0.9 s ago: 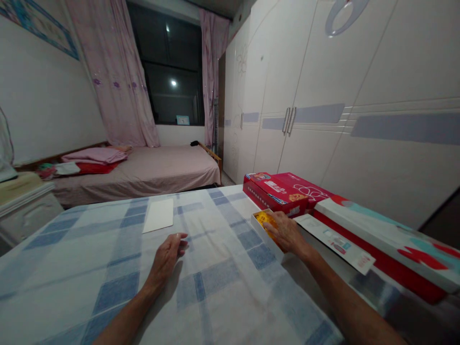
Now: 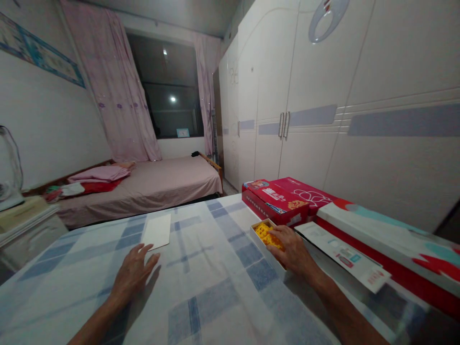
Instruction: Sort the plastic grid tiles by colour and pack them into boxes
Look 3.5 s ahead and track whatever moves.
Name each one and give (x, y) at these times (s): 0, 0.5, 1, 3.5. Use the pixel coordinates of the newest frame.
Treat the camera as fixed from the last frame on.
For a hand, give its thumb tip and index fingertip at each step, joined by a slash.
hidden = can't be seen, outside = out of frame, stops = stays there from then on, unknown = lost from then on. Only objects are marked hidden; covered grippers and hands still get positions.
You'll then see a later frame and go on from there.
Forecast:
white box lid: (157, 231) (157, 231) (151, 233) (287, 259)
left hand: (156, 255)/(155, 249) (164, 243)/(156, 241) (166, 236)/(166, 238) (311, 292)/(290, 256)
right hand: (270, 245)/(267, 234) (278, 233)/(274, 231) (272, 241)/(266, 237) (312, 266)/(305, 258)

